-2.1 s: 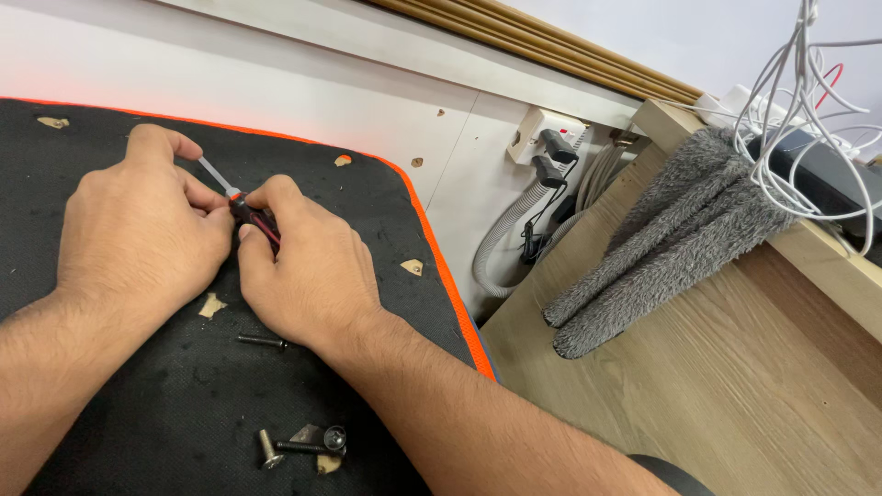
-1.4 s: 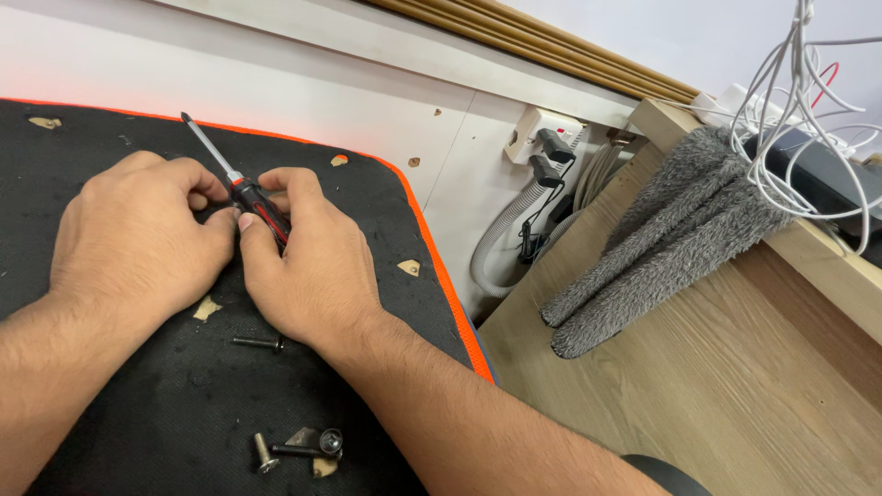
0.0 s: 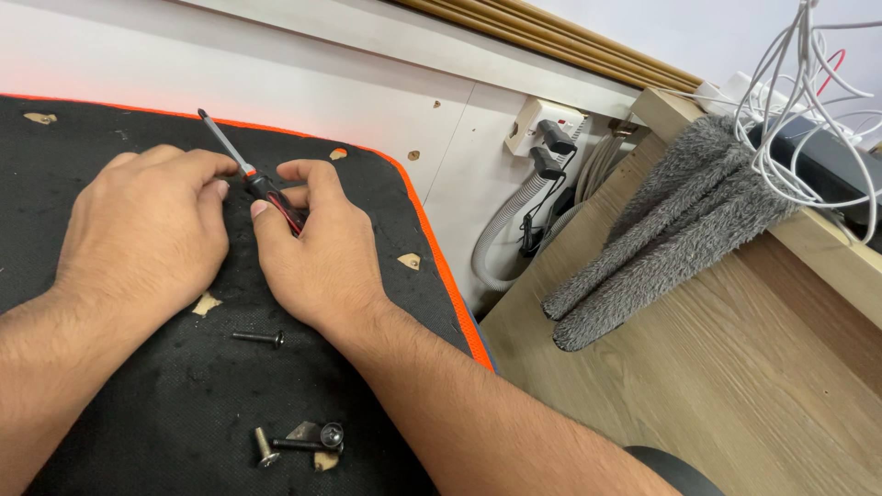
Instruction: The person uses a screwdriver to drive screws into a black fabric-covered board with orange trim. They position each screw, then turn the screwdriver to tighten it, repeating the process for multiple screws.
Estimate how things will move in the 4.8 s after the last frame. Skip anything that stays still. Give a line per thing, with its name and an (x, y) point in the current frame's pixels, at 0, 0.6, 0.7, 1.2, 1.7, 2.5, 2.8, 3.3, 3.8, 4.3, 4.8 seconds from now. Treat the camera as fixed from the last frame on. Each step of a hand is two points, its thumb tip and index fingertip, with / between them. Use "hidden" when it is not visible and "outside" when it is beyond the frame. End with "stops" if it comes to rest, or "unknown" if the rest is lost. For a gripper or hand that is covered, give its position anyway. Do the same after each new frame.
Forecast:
red and black screwdriver: (260, 187) (263, 185) (261, 184) (260, 186) (254, 194) (247, 193) (240, 206) stops
left hand: (217, 183)/(223, 177) (225, 192)/(212, 175) (222, 198)/(215, 191) (229, 199)/(215, 199) (215, 204)/(186, 161) (220, 212)/(178, 163) (219, 207)/(166, 153) (211, 207)/(127, 108) (211, 209)/(142, 110) (210, 207)/(150, 110) (211, 204)/(156, 121)
right hand: (262, 209)/(288, 171) (265, 206)/(291, 170) (264, 206)/(290, 170) (261, 207)/(290, 171) (257, 219)/(282, 178) (252, 220)/(269, 175) (249, 227)/(253, 202) stops

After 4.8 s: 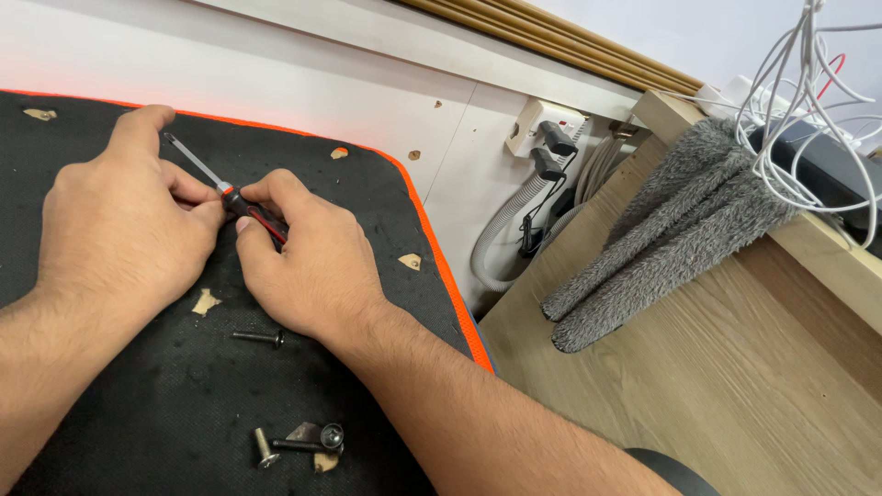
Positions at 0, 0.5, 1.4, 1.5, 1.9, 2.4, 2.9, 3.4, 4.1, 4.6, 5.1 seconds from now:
red and black screwdriver: (237, 204) (238, 202) (249, 179) (245, 185) (243, 203) (241, 202) (268, 156) (283, 156) (274, 87) (249, 67) (275, 67)
left hand: (209, 204)/(153, 120) (208, 206)/(149, 122) (219, 211)/(136, 109) (219, 210)/(131, 103) (212, 207)/(122, 98) (215, 209)/(131, 103) (216, 212)/(162, 129) (230, 208)/(208, 206) (225, 208)/(205, 214) (232, 201)/(200, 219) (224, 206)/(204, 214)
right hand: (247, 228)/(253, 199) (246, 226)/(251, 200) (256, 202)/(265, 173) (253, 212)/(261, 182) (252, 232)/(262, 204) (252, 228)/(256, 202) (270, 189)/(302, 135) (262, 179)/(299, 109) (228, 137)/(261, 126) (215, 129)/(250, 118) (230, 127)/(265, 105)

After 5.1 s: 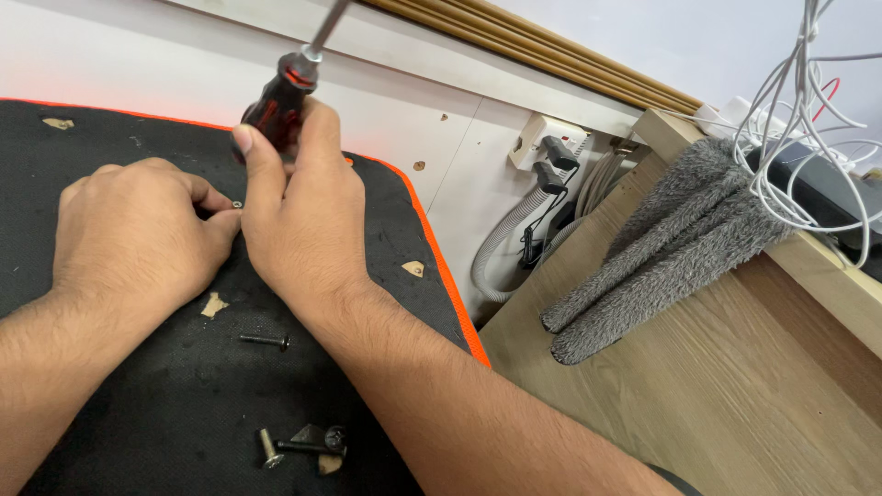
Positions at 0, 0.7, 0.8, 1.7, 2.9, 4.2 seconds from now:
red and black screwdriver: (291, 88) (312, 146) (297, 153) (338, 171) (294, 139) (246, 91)
left hand: (235, 218)/(215, 225) (236, 218)/(230, 200) (235, 217)/(233, 202) (249, 217)/(239, 213) (240, 218)/(221, 219) (244, 224)/(221, 228)
right hand: (246, 143)/(280, 123) (263, 177)/(308, 160) (263, 183)/(299, 171) (363, 110)/(366, 142) (259, 157)/(269, 141) (229, 132)/(237, 130)

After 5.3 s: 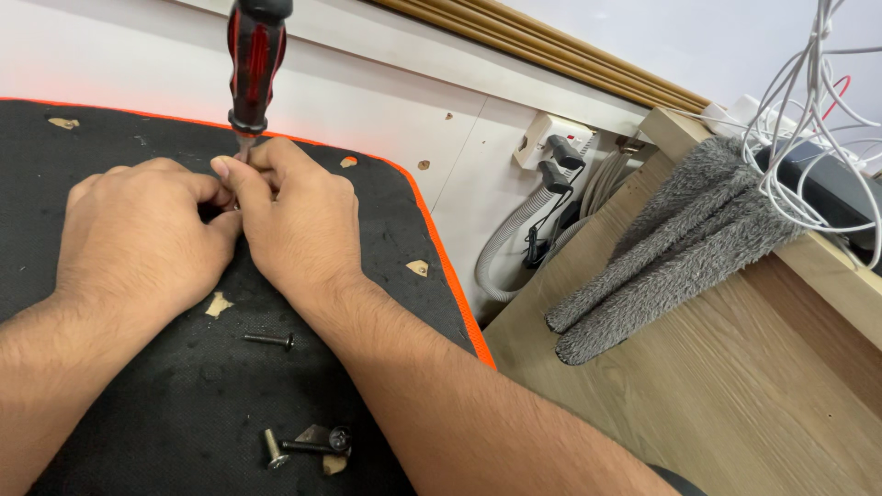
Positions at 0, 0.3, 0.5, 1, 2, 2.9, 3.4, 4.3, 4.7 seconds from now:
right hand: (219, 164)/(244, 174) (213, 169)/(239, 175) (227, 162)/(232, 169) (225, 158)/(234, 165) (210, 162)/(228, 167) (228, 161)/(240, 151) (226, 159)/(239, 154) (224, 155)/(238, 153) (228, 162)/(252, 172)

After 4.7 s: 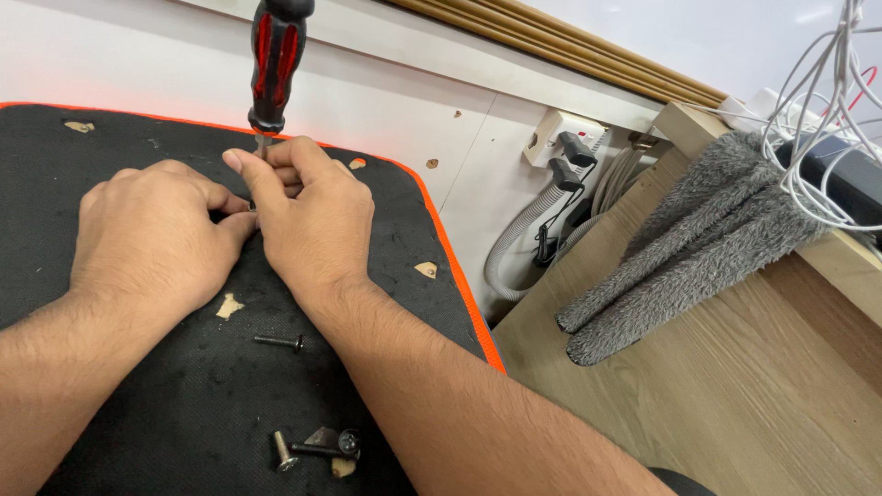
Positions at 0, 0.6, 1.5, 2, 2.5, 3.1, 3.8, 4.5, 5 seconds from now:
left hand: (246, 224)/(223, 232) (248, 223)/(227, 229) (249, 224)/(225, 231) (246, 219)/(221, 233) (248, 222)/(230, 233) (247, 220)/(226, 233) (246, 208)/(230, 214) stops
right hand: (235, 164)/(259, 174) (241, 169)/(264, 185) (231, 168)/(254, 174) (228, 176)/(254, 178) (231, 166)/(256, 173) (230, 169)/(256, 181) (237, 164)/(240, 144) (238, 159)/(253, 160) (240, 161)/(257, 167)

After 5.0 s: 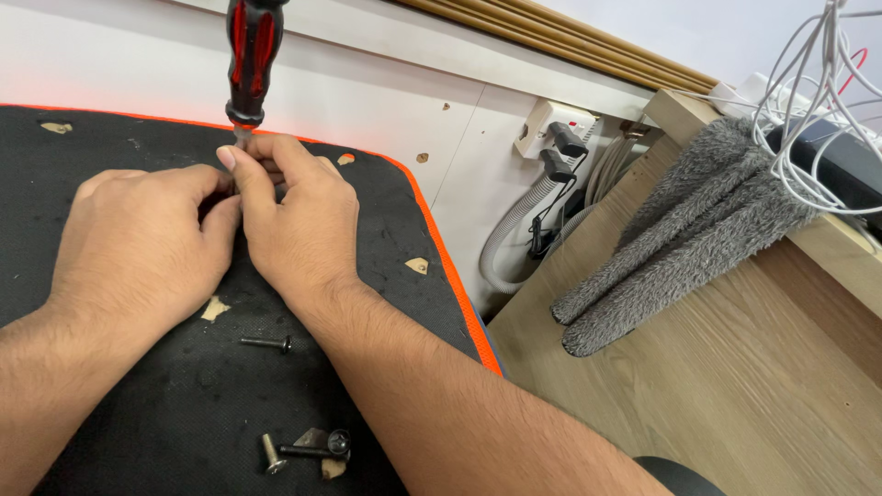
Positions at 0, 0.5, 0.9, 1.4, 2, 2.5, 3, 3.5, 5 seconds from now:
red and black screwdriver: (247, 99) (238, 104) (243, 103) (246, 105) (253, 107) (250, 100) (243, 106) (247, 111) (223, 93)
right hand: (223, 157)/(241, 163) (214, 159)/(238, 161) (215, 156)/(239, 162) (218, 161)/(245, 171) (219, 153)/(240, 160) (224, 154)/(241, 153) (219, 156)/(240, 160) (216, 158)/(245, 171) (230, 150)/(224, 127)

